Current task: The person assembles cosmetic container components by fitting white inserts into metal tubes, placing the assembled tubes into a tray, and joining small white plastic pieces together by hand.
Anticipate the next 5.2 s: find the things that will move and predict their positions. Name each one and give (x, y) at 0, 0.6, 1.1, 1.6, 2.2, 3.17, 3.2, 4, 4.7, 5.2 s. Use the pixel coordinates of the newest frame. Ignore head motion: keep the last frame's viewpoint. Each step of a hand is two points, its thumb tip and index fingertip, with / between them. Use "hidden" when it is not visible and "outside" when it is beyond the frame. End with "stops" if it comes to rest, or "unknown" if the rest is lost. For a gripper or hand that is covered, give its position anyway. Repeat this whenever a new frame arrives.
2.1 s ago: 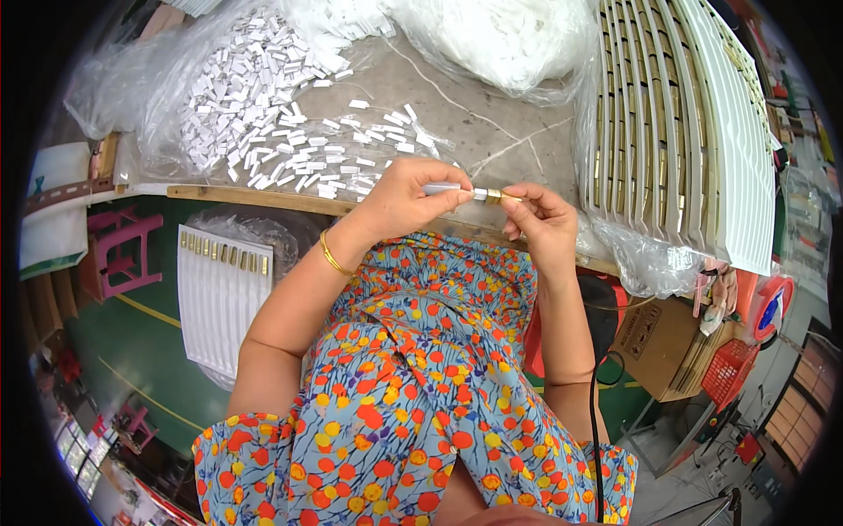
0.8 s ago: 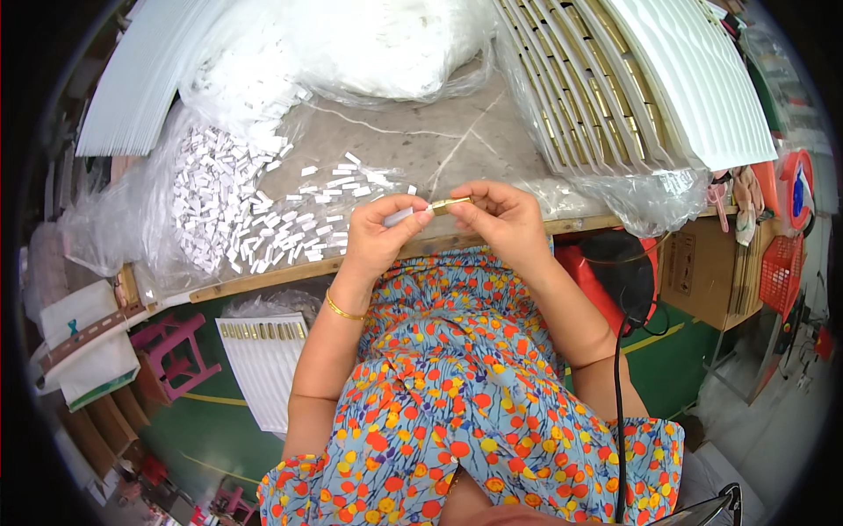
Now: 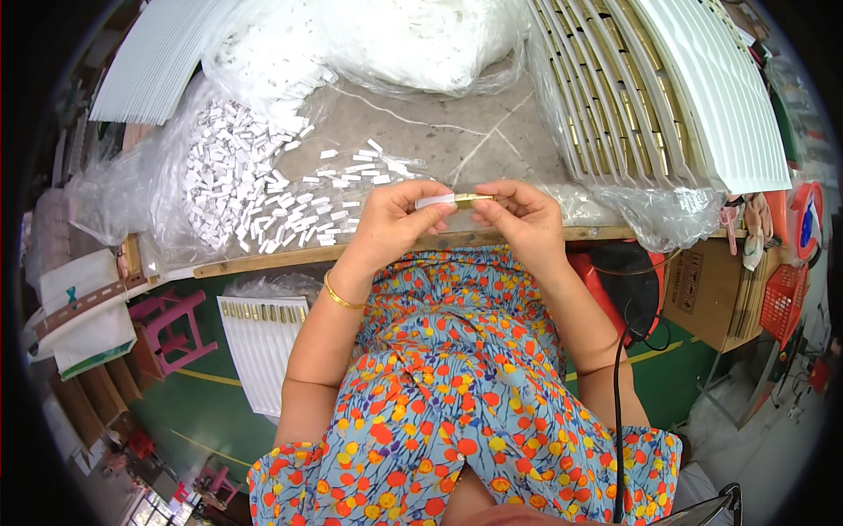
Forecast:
gold metal tube: (473, 199) (472, 210) (474, 221) (469, 202) (395, 135) (405, 144) (408, 145) (438, 174) (439, 186) (431, 189)
white plastic insert: (436, 201) (434, 214) (435, 219) (434, 213) (414, 167) (423, 182) (424, 182) (437, 209) (436, 218) (428, 217)
left hand: (448, 208)/(452, 200) (444, 217)/(448, 212) (447, 224)/(448, 219) (450, 217)/(454, 212) (415, 169)/(419, 156) (428, 166)/(423, 177) (429, 169)/(424, 180) (444, 203)/(454, 197) (441, 214)/(451, 210) (433, 219)/(444, 207)
right hand: (483, 203)/(478, 189) (480, 217)/(474, 205) (481, 228)/(476, 212) (470, 206)/(468, 194) (455, 169)/(448, 160) (441, 192)/(444, 179) (440, 194)/(444, 179) (448, 223)/(450, 220) (446, 236)/(447, 231) (441, 237)/(438, 228)

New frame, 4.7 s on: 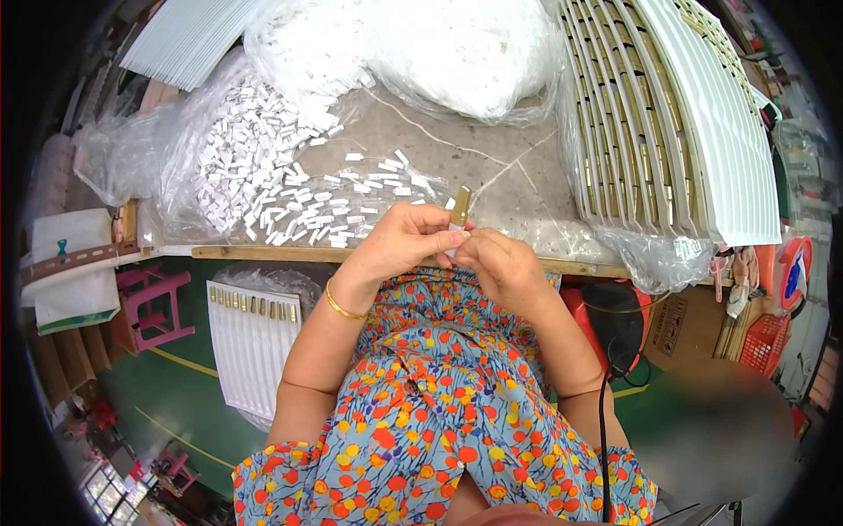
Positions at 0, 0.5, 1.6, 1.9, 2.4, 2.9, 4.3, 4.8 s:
gold metal tube: (461, 206) (451, 209) (274, 349) (280, 345) (292, 345) stops
white plastic insert: (454, 237) (446, 235) (283, 354) (290, 350) (300, 352) hidden hidden hidden
left hand: (459, 234)/(467, 231) (451, 238)/(462, 227) (289, 352)/(291, 353) (295, 352)/(288, 348) (303, 352)/(296, 350) (300, 352)/(292, 348) (304, 146)/(305, 140) (326, 137)/(329, 129)
right hand: (462, 255)/(465, 250) (455, 255)/(455, 246) (479, 220)/(473, 206) (465, 224)/(459, 211) (460, 223)/(453, 211) (431, 171)/(426, 163) (381, 135)/(374, 133) (404, 155)/(392, 151)

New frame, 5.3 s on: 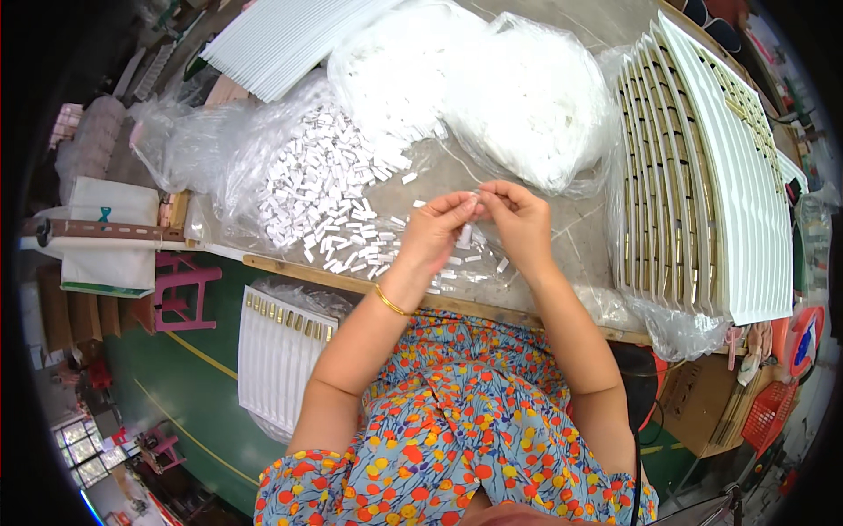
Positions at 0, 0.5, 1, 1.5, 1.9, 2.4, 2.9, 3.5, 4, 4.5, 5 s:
white plastic insert: hidden hidden (422, 121) (508, 194) (516, 202) (509, 209) (502, 210) (500, 217) (495, 222) (468, 219) (480, 220)
left hand: (472, 207)/(476, 199) (472, 192)/(478, 181) (416, 133)/(420, 122) (504, 198)/(507, 183) (509, 207)/(515, 191) (509, 205)/(513, 198) (492, 195)/(498, 193) (493, 200)/(498, 200) (487, 213)/(495, 210) (466, 215)/(468, 207) (479, 215)/(480, 206)
right hand: (485, 194)/(482, 189) (519, 195)/(519, 188) (520, 207)/(520, 199) (522, 198)/(523, 192) (530, 203)/(529, 199) (525, 217)/(530, 198) (504, 243)/(518, 219) (502, 252)/(518, 210) (505, 236)/(504, 207) (538, 153)/(536, 152) (523, 211)/(520, 189)

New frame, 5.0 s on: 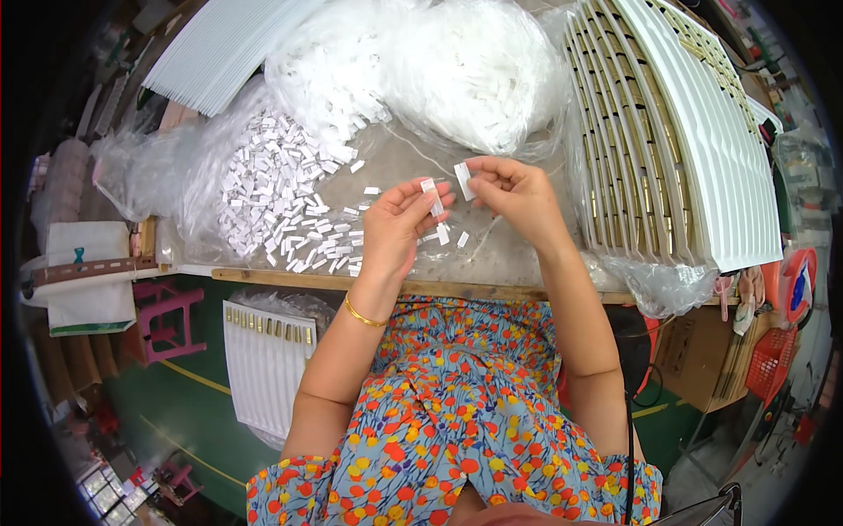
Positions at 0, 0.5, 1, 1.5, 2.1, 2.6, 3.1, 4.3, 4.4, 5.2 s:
white plastic insert: (432, 197) (443, 207) (447, 201) (451, 201) (459, 200) (450, 207) (458, 222) (509, 223) (501, 215) (485, 215)
white plastic sleeve piece: (464, 181) (466, 187) (467, 201) (459, 204) (462, 202) (453, 211) (467, 228) hidden hidden hidden
left hand: (429, 192)/(431, 183) (439, 200)/(443, 195) (442, 198)/(445, 188) (450, 210)/(449, 190) (459, 214)/(460, 195) (443, 200)/(449, 192) (459, 225)/(460, 206) (496, 231)/(500, 230) (492, 226)/(496, 228) (477, 227)/(483, 220)
right hand: (474, 181)/(470, 160) (473, 195)/(466, 174) (471, 219)/(474, 201) (467, 223)/(465, 201) (467, 224)/(469, 203) (453, 229)/(450, 222) (478, 242)/(479, 230) (749, 118)/(749, 120) (741, 115)/(745, 120) (746, 125)/(744, 121)

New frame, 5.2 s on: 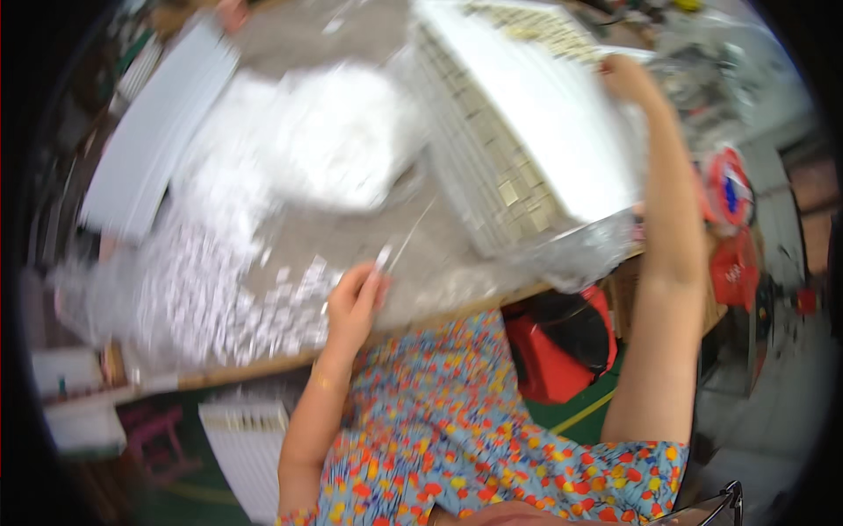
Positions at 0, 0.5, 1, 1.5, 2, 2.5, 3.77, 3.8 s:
white plastic insert: (379, 264) (374, 269) (376, 278) (378, 287) (379, 295) (384, 299) (378, 313) (378, 312)
gold metal tube: hidden (584, 111) (411, 253) (402, 266) (398, 277) (406, 284) (409, 298) (408, 297)
left hand: (376, 278)/(380, 270) (369, 279)/(372, 270) (371, 289)/(376, 278) (375, 296)/(380, 285) (378, 301)/(384, 293) (384, 307)/(389, 302) (388, 317)/(386, 311) (388, 316)/(386, 310)
right hand: (606, 74)/(605, 70) (581, 127)/(586, 107) (417, 251)/(412, 247) (406, 257)/(406, 264) (405, 272)/(404, 273) (413, 278)/(412, 279) (415, 294)/(412, 295) (415, 293)/(411, 294)

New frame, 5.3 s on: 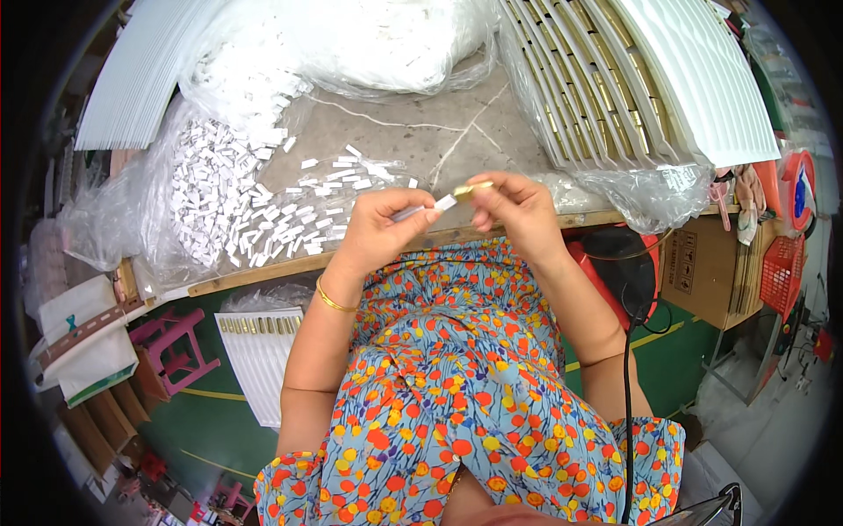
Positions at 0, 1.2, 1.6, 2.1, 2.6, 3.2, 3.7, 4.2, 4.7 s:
white plastic insert: (423, 209) (429, 196) (436, 193) (444, 209) (459, 214) (434, 204) (439, 213) (446, 216) (452, 199)
gold metal tube: (472, 189) (475, 185) (482, 181) (492, 188) (490, 202) (478, 192) (474, 207) (481, 208) (492, 189)
left hand: (435, 215)/(432, 209) (440, 195)/(441, 191) (446, 194)/(447, 192) (449, 211)/(448, 204) (457, 218)/(454, 212) (451, 215)/(453, 195) (456, 224)/(462, 192) (465, 224)/(474, 183) (442, 230)/(441, 182)
right hand: (479, 190)/(469, 185) (481, 182)/(469, 178) (493, 178)/(480, 170) (496, 193)/(485, 180) (494, 205)/(486, 197) (483, 196)/(474, 186) (479, 211)/(469, 196) (484, 213)/(477, 200) (497, 195)/(486, 177)

